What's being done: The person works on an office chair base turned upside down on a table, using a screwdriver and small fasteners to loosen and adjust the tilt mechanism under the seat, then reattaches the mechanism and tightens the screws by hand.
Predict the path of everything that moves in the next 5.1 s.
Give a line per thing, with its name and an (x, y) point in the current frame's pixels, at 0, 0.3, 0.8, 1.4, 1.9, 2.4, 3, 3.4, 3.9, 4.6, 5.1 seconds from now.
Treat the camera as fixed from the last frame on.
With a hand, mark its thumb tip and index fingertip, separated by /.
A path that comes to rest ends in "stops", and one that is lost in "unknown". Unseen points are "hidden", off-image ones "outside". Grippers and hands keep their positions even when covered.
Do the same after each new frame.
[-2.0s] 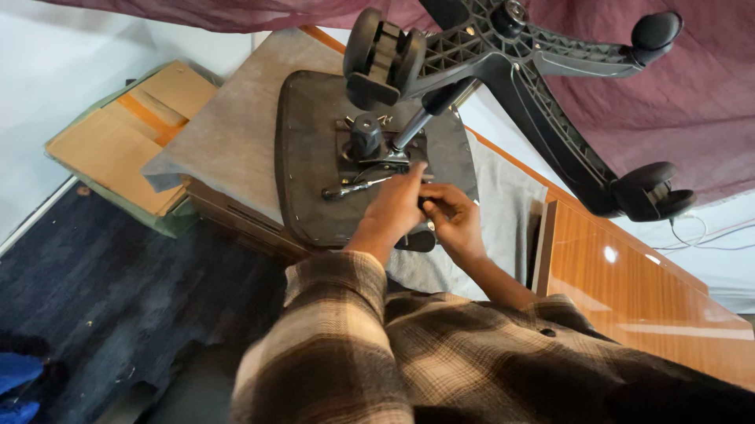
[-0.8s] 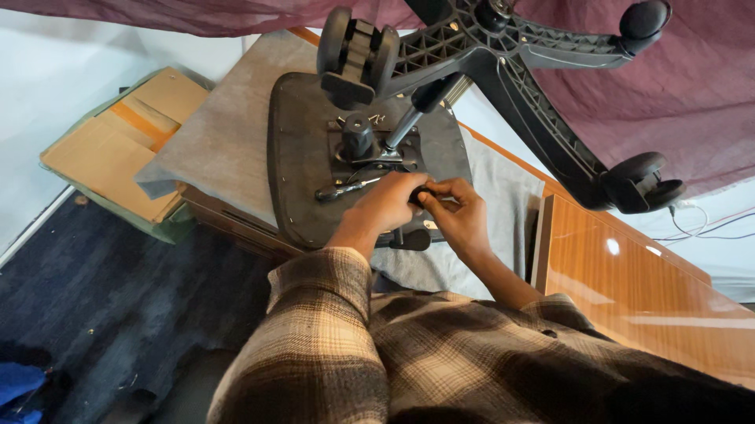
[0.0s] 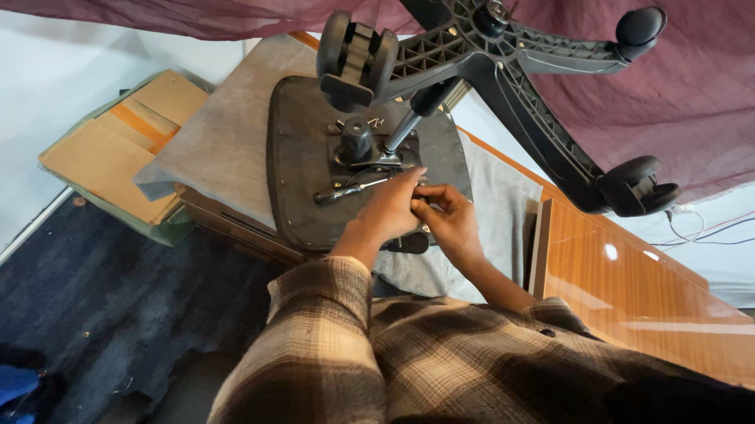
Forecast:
black-handled screwdriver: (418, 200) (412, 200) (423, 195) (426, 194) (412, 196) (413, 192) (442, 193) (451, 204) (441, 199) (437, 197) (440, 202)
left hand: (423, 209)/(426, 164) (409, 201)/(403, 184) (423, 214)/(424, 166) (417, 211)/(423, 152) (409, 211)/(405, 160) (406, 197)/(399, 161) (435, 207)/(442, 155) (445, 221)/(455, 175) (435, 212)/(437, 166) (434, 215)/(439, 163) (434, 219)/(444, 175)
right hand: (416, 203)/(418, 193) (415, 203)/(414, 190) (423, 200)/(423, 186) (423, 198)/(422, 190) (416, 191)/(415, 186) (411, 194)/(410, 186) (442, 195)/(440, 182) (454, 208)/(450, 194) (443, 206)/(445, 191) (434, 200)/(437, 184) (442, 207)/(444, 187)

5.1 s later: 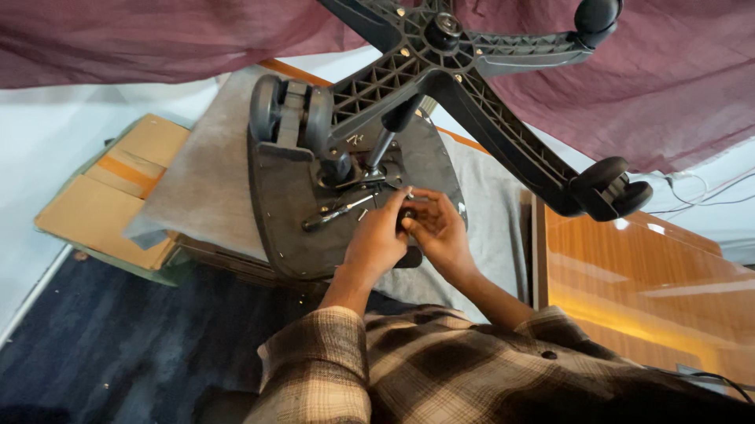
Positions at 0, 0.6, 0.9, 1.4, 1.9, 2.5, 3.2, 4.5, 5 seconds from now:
black-handled screwdriver: (405, 218) (385, 215) (391, 214) (390, 214) (386, 220) (401, 215) (390, 222) (400, 215) (400, 213)
left hand: (402, 235)/(406, 190) (389, 223)/(383, 193) (396, 224)/(389, 189) (399, 221)/(385, 192) (390, 227)/(372, 187) (405, 227)/(403, 191) (400, 233)/(381, 189) (415, 235)/(402, 189) (406, 226)/(404, 180)
right hand: (406, 224)/(406, 203) (392, 223)/(392, 210) (395, 219)/(394, 204) (395, 223)/(394, 211) (387, 228)/(386, 215) (404, 220)/(400, 206) (390, 222)/(393, 210) (399, 221)/(397, 210) (403, 221)/(397, 204)

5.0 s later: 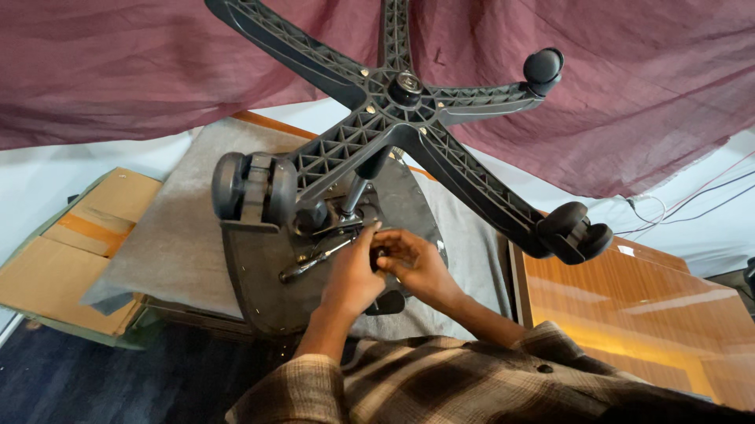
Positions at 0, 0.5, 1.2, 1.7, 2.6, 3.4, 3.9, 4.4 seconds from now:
black-handled screwdriver: (377, 256) (368, 261) (379, 269) (374, 263) (377, 260) (382, 280) (381, 276) (364, 285)
left hand: (384, 268)/(380, 222) (383, 276)/(365, 240) (389, 281)/(383, 241) (386, 277)/(367, 240) (382, 264)/(369, 242) (388, 293)/(375, 253) (386, 294)/(379, 255) (379, 299)/(366, 275)
right hand: (381, 264)/(374, 246) (377, 271)/(370, 253) (383, 276)/(380, 259) (383, 273)/(378, 259) (384, 267)/(379, 255) (383, 295)/(381, 279) (403, 279)/(419, 243) (498, 224)/(493, 211)

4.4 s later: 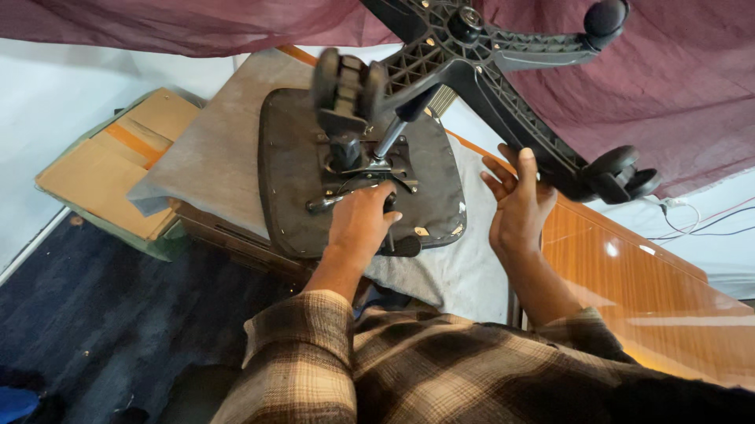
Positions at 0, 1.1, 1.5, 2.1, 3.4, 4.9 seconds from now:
black-handled screwdriver: (388, 201) (395, 214) (398, 206) (400, 205) (403, 206) (399, 201)
left hand: (400, 216)/(391, 193) (403, 224)/(392, 176) (401, 216)/(395, 172) (404, 211)/(398, 173) (399, 221)/(396, 181) (408, 209)/(401, 174)
right hand: (528, 153)/(525, 146) (403, 215)/(403, 203) (403, 211)/(401, 199) (401, 209)/(401, 193) (407, 209)/(405, 193) (401, 204)/(401, 195)

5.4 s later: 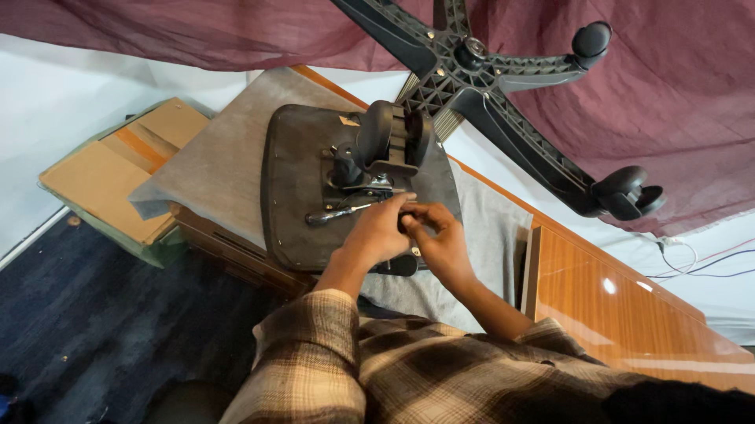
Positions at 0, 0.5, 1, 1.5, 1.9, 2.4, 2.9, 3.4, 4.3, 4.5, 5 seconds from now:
left hand: (414, 234)/(414, 196) (408, 227)/(401, 199) (400, 218)/(397, 200) (408, 224)/(399, 208) (409, 228)/(410, 201) (402, 241)/(414, 195) (395, 231)/(407, 184) (398, 235)/(398, 208) (402, 228)/(410, 189) (399, 221)/(407, 198) (393, 229)/(399, 192)
right hand: (407, 220)/(407, 206) (407, 219)/(406, 206) (403, 223)/(400, 213) (405, 221)/(406, 212) (405, 223)/(404, 216) (399, 226)/(397, 214) (402, 224)/(405, 210) (390, 228)/(394, 222) (402, 219)/(410, 207) (399, 218)/(406, 203) (394, 224)/(396, 211)

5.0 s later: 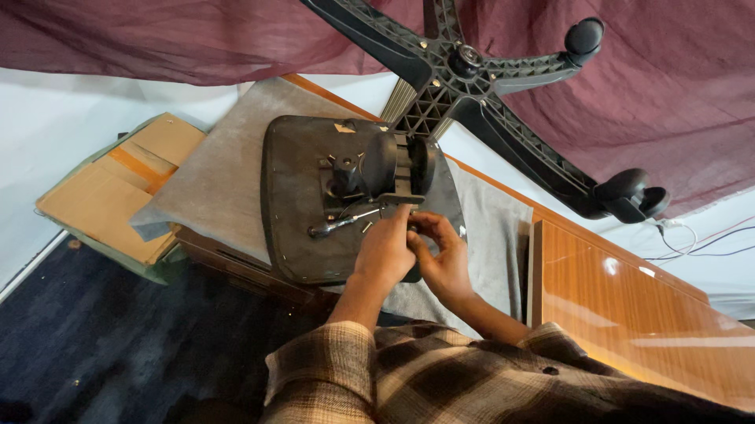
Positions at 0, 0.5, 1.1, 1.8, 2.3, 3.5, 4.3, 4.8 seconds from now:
black-handled screwdriver: (413, 231) (418, 232) (408, 238) (412, 236) (412, 231) (407, 235) (414, 230) (385, 223)
left hand: (407, 242)/(411, 204) (416, 242)/(424, 213) (400, 240)/(407, 213) (413, 247)/(416, 213) (410, 230)/(407, 221) (398, 240)/(389, 242) (411, 242)/(416, 200) (390, 234)/(383, 215)
right hand: (409, 237)/(410, 224) (419, 242)/(422, 225) (412, 247)/(413, 232) (416, 240)/(416, 225) (414, 233)/(411, 218) (412, 228)/(417, 222) (418, 235)/(414, 219) (418, 253)/(414, 245)

